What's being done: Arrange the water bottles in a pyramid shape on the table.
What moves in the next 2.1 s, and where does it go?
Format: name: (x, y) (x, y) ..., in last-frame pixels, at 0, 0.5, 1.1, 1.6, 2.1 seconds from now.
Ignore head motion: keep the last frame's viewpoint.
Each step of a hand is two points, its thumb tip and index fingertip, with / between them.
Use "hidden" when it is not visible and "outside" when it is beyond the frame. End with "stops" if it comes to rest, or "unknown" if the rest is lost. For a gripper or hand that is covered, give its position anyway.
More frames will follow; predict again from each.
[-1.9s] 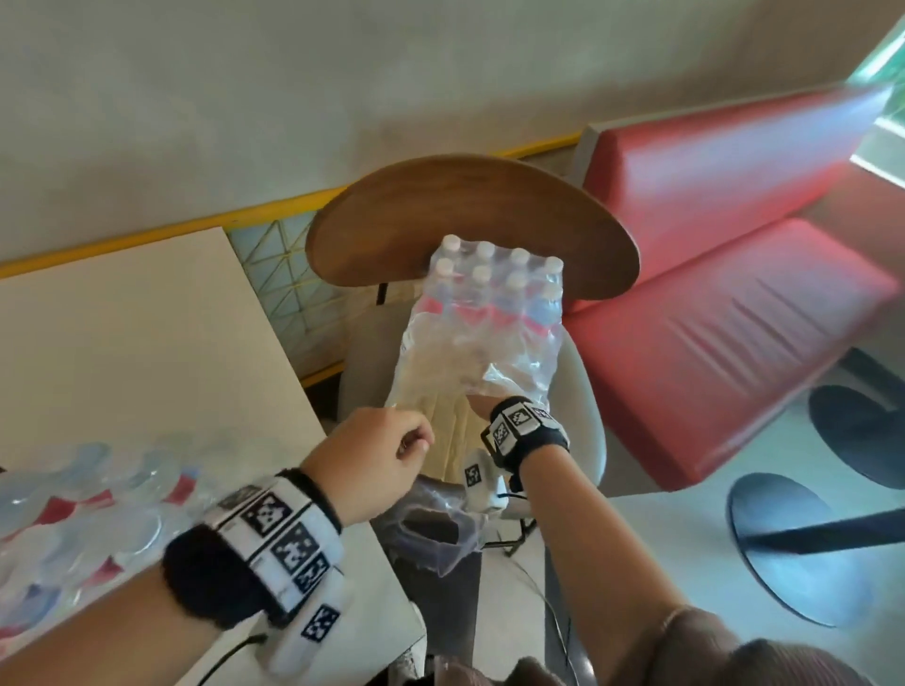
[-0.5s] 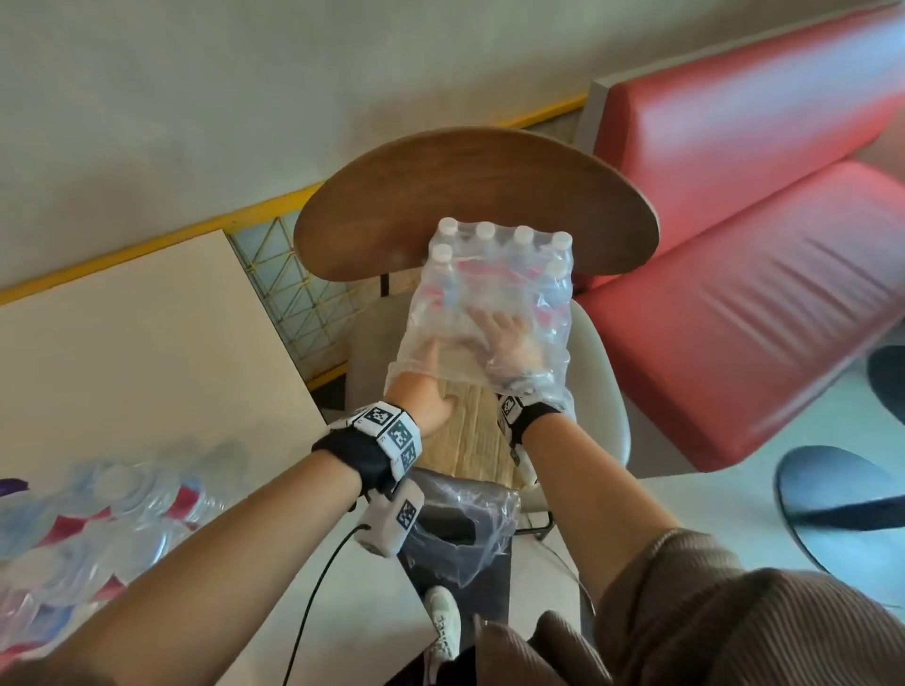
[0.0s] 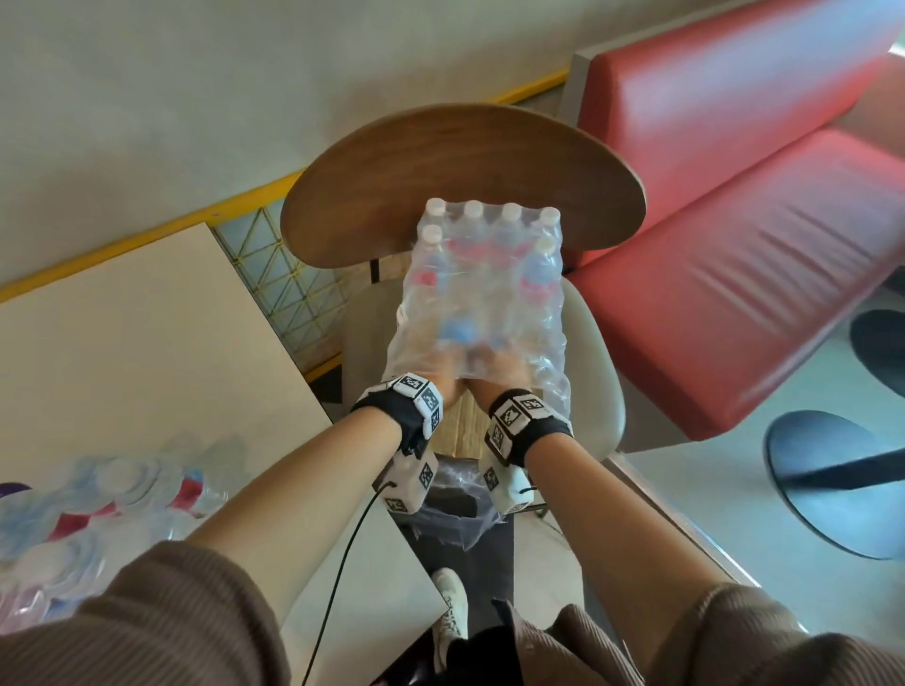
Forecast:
small water bottle with pink label: (460, 315) (455, 344) (445, 360) (453, 374) (288, 433)
small water bottle with pink label: (498, 339) (497, 360) (487, 380) (483, 388) (345, 503)
right hand: (469, 383)/(473, 364) (476, 398)/(472, 395) (470, 395)/(464, 388) (471, 389)/(460, 385) (319, 502)/(320, 502)

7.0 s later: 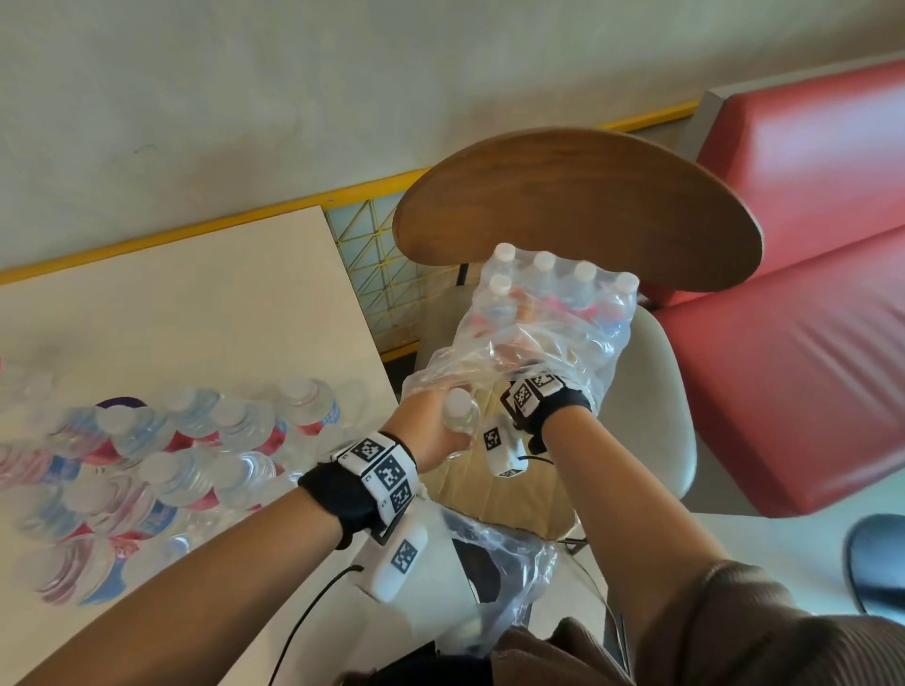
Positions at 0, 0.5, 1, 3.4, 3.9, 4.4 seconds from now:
clear plastic bottle packaging with cardboard base: (520, 389) (520, 389) (520, 389) (550, 358) (545, 364) (540, 371)
small water bottle with pink label: (458, 419) (446, 416) (406, 500) hidden hidden hidden
small water bottle with pink label: (493, 307) (476, 371) (454, 452) hidden hidden hidden
small water bottle with pink label: (537, 283) (537, 283) (537, 283) hidden hidden (483, 431)
left hand: (476, 441)/(468, 396) (466, 435)/(461, 380) (426, 534)/(432, 472) (512, 312)/(542, 299) (508, 309)/(529, 299) (487, 361)/(511, 345)

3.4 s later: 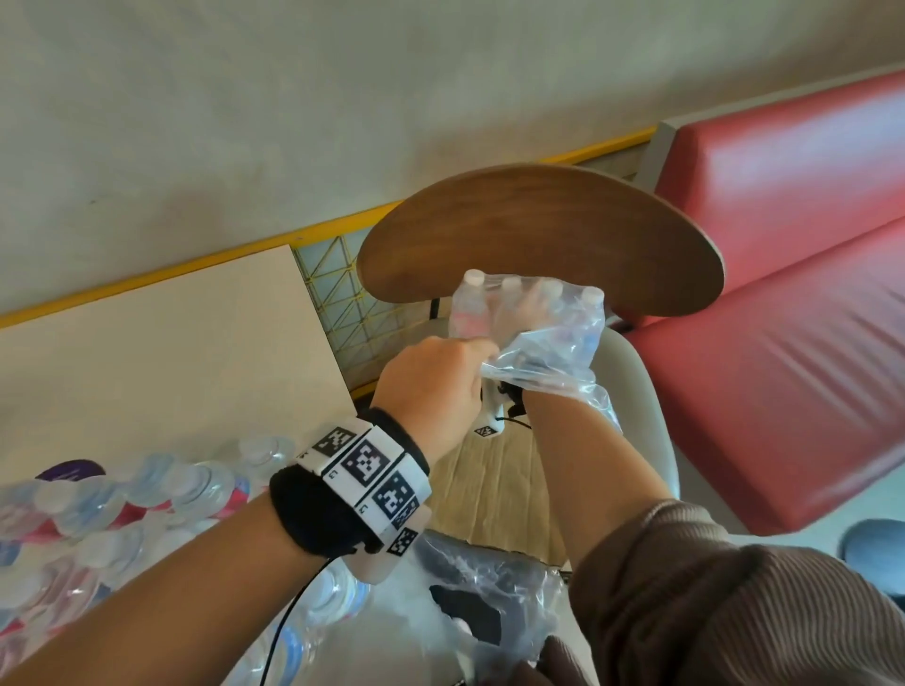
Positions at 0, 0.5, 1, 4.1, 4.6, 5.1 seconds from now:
small water bottle with pink label: hidden hidden (456, 478) (425, 456) (440, 403) (390, 411)
small water bottle with pink label: (470, 307) (470, 307) (470, 307) hidden (506, 382) (476, 460)
left hand: (471, 361)/(503, 345) (468, 358)/(490, 345) (450, 411)/(475, 393) (462, 474)/(440, 424) (468, 417)/(445, 368) (407, 432)/(394, 388)

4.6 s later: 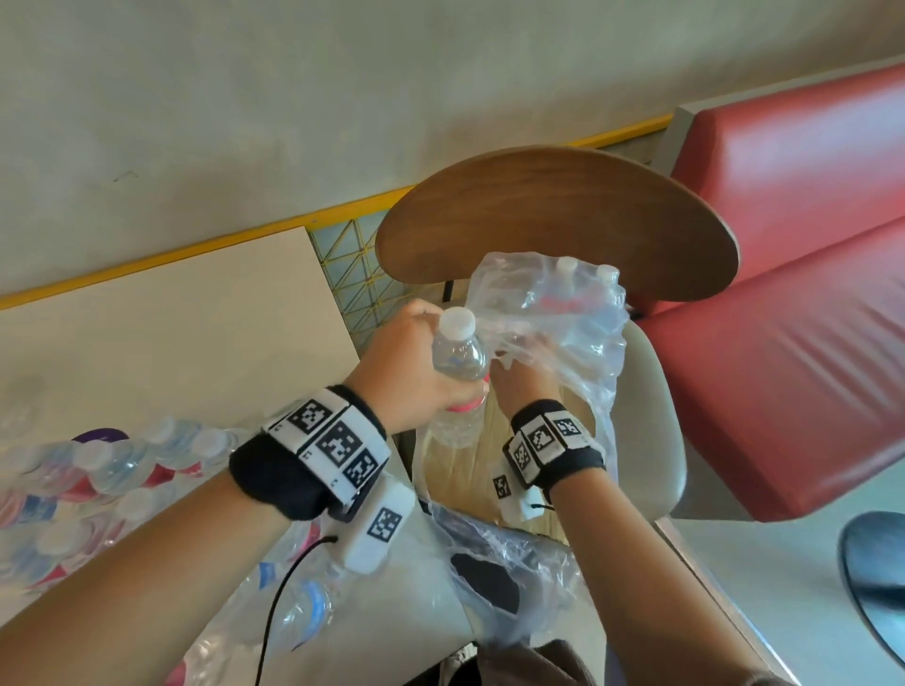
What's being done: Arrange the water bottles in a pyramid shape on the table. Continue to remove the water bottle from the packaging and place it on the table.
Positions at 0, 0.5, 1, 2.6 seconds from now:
clear plastic bottle packaging with cardboard base: (534, 382) (514, 404) stops
small water bottle with pink label: (458, 376) (413, 379) (170, 299) (340, 315)
small water bottle with pink label: (520, 361) (489, 432) (271, 354) hidden
left hand: (488, 385)/(466, 339) (436, 392)/(423, 351) (153, 301)/(105, 242) (341, 359)/(345, 356)
right hand: (499, 369)/(497, 364) (480, 410)/(482, 399) (253, 310)/(257, 311) (342, 343)/(349, 369)

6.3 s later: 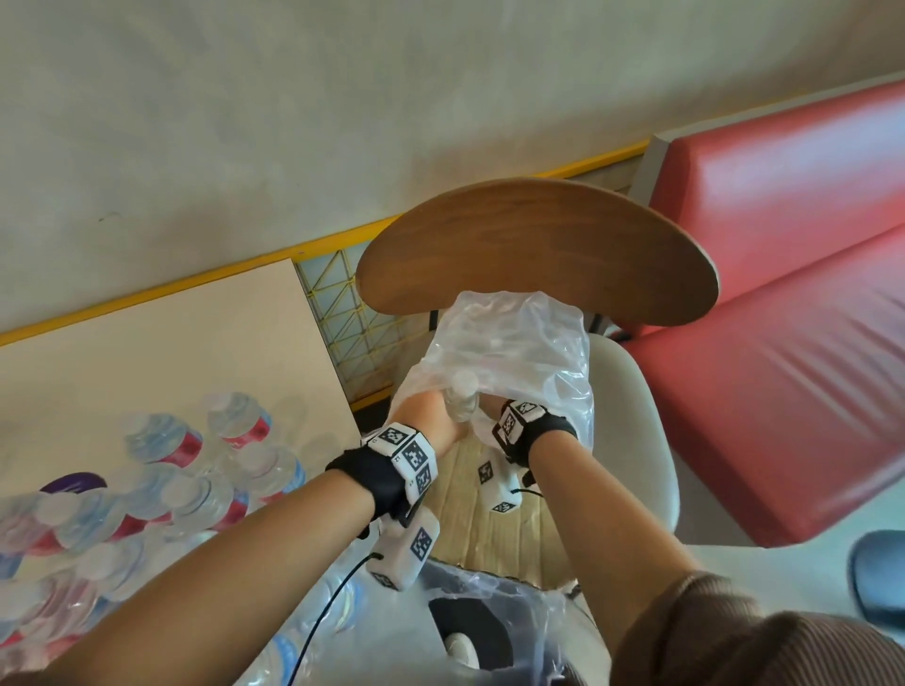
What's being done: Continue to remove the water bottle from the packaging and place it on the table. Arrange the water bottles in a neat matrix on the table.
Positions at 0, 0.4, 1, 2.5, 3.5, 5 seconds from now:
small water bottle with pink label: (461, 399) (439, 412) (426, 463) (122, 466) outside outside
small water bottle with pink label: hidden (482, 475) (492, 474) (416, 540) outside outside
left hand: (463, 414)/(453, 414) (458, 421)/(440, 402) (448, 483)/(442, 472) (151, 511)/(173, 439) outside outside

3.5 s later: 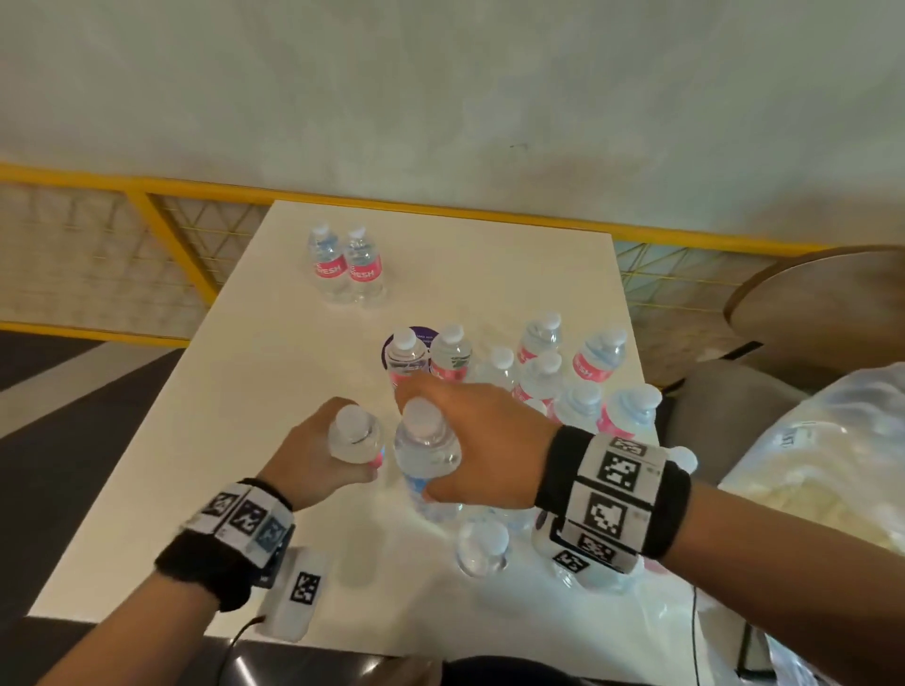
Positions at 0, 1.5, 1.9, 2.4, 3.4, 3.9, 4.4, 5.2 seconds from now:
small water bottle with pink label: (358, 441) (370, 425) stops
small water bottle with pink label: (407, 361) (407, 361) (407, 361) (400, 364) (327, 304) (334, 282) (387, 272) (389, 266)
small water bottle with pink label: (450, 356) (450, 356) (450, 356) (456, 360) (440, 336) (431, 295) (449, 294) (449, 297)
left hand: (379, 477)/(365, 427) (397, 418)/(372, 375) (383, 318)/(366, 283) (407, 355)/(419, 331) (335, 286)/(343, 274) (343, 262)/(350, 257) (398, 243)/(410, 235) (391, 243)/(395, 239)
right hand: (420, 482)/(403, 412) (355, 544)/(360, 487) (393, 241)/(405, 237) (445, 335)/(439, 326) (428, 287)/(417, 285) (403, 252)/(406, 252) (435, 261)/(428, 248) (440, 260)/(435, 246)

